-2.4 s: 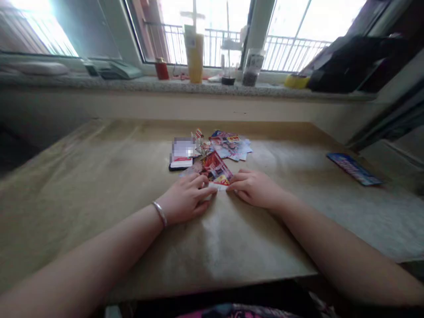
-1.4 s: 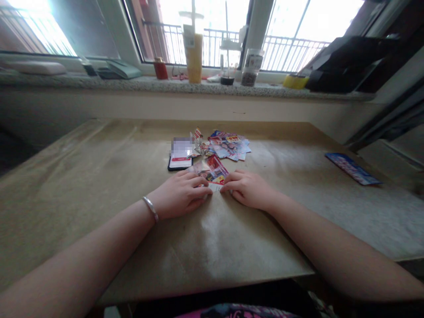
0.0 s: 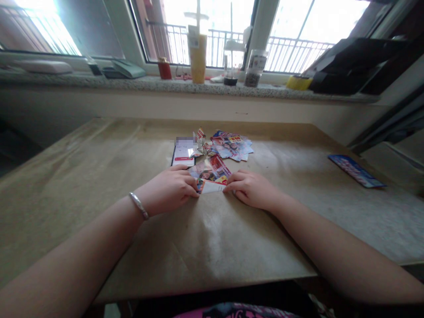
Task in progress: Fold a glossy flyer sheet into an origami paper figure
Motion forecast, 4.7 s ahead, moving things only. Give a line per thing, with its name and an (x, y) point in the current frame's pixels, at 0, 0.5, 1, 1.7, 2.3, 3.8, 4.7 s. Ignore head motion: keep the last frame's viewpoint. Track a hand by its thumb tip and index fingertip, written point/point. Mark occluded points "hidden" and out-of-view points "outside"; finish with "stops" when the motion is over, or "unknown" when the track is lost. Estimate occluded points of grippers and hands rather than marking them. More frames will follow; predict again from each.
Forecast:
colorful glossy flyer sheet: (214, 176) (213, 177) (213, 177) (215, 175) (223, 182) (222, 191) (223, 184)
left hand: (192, 194)/(200, 200) (186, 193)/(194, 202) (183, 192)/(193, 201) (202, 193)/(208, 185) (201, 194)/(214, 201) (200, 190)/(210, 184) (206, 202)/(213, 194)
right hand: (236, 190)/(225, 193) (237, 189)/(227, 193) (246, 185)/(240, 192) (247, 177)/(237, 178) (245, 177)/(230, 167) (247, 185)/(240, 189) (236, 197)/(233, 201)

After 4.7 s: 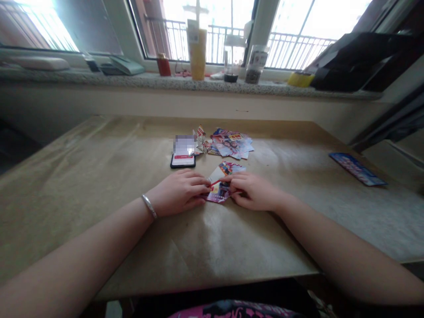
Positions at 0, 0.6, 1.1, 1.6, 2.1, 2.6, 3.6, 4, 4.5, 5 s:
colorful glossy flyer sheet: (223, 182) (227, 179) (228, 177) (229, 177) (232, 177) (231, 177) (228, 175) stops
left hand: (206, 200)/(213, 193) (207, 193)/(213, 191) (207, 198)/(215, 185) (207, 201)/(217, 187) (207, 201)/(218, 186) (208, 200)/(218, 186) (205, 192)/(214, 190) (205, 194)/(214, 189) (208, 196)/(218, 189) (209, 196)/(218, 188)
right hand: (236, 196)/(233, 200) (237, 186)/(238, 190) (238, 179)/(244, 184) (238, 180)/(243, 184) (242, 176)/(246, 181) (239, 175)/(237, 166) (224, 183)/(227, 183) stops

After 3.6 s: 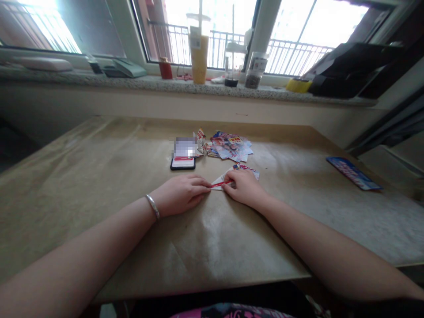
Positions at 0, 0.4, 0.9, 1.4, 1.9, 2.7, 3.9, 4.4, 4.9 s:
right hand: (224, 185)/(226, 185) (223, 186)/(225, 186) (222, 184)/(225, 185) (222, 184)/(225, 185) (222, 184)/(225, 185) (222, 184)/(226, 185) (223, 185)/(226, 186) (228, 199)/(227, 200) (222, 190)/(226, 192)

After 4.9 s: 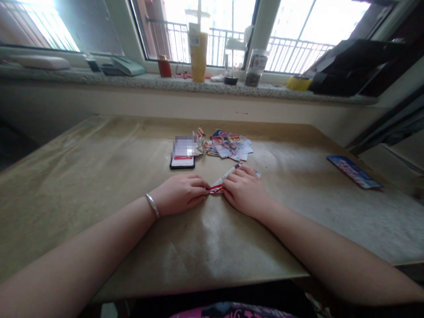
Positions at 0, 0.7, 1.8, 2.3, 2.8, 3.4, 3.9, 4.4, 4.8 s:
right hand: (222, 189)/(225, 191) (220, 187)/(222, 186) (220, 187)/(222, 187) (220, 187)/(223, 187) (220, 188)/(223, 187) (218, 185)/(219, 185) (218, 190)/(212, 192) (219, 191)/(214, 191) (225, 191)/(221, 191)

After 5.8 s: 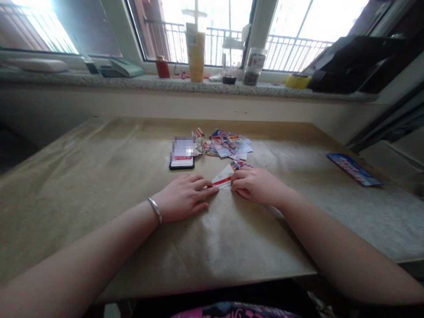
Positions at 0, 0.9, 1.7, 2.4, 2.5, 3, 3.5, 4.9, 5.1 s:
colorful glossy flyer sheet: (227, 177) (224, 175) (228, 175) (228, 176) (228, 176) (229, 175) (226, 176) (221, 193) (220, 194)
left hand: (209, 205)/(220, 190) (205, 198)/(213, 187) (205, 197)/(213, 187) (204, 197)/(213, 187) (204, 196)/(212, 187) (204, 197)/(212, 188) (206, 204)/(214, 197) (211, 197)/(219, 180) (213, 196)/(215, 173)
right hand: (237, 188)/(234, 193) (230, 187)/(228, 190) (242, 188)/(240, 192) (250, 189)/(247, 194) (251, 189)/(248, 194) (253, 189)/(250, 192) (236, 186)/(235, 177) (235, 195)/(232, 186) (234, 200)/(225, 174)

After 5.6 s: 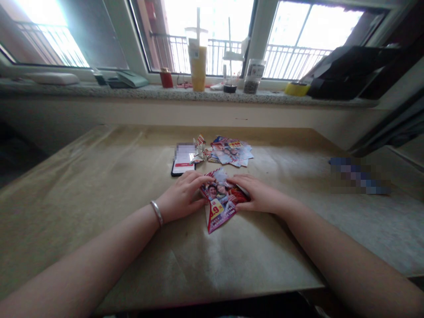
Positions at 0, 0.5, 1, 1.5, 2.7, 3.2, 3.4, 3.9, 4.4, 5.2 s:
colorful glossy flyer sheet: (220, 199) (217, 201) (216, 200) (216, 186) (216, 184) (218, 187) (217, 185) stops
left hand: (207, 199)/(214, 182) (196, 199)/(200, 197) (197, 197)/(199, 194) (190, 193)/(188, 198) (205, 190)/(201, 185) (199, 191)/(198, 191) (199, 190)/(200, 184) (204, 189)/(200, 175) (186, 192)/(194, 185) (192, 191)/(202, 193)
right hand: (235, 209)/(225, 181) (239, 204)/(231, 196) (244, 202)/(230, 198) (240, 194)/(243, 198) (226, 193)/(228, 189) (238, 201)/(242, 201) (234, 196)/(242, 200) (228, 193)/(233, 190) (241, 195)/(237, 192) (236, 200)/(234, 200)

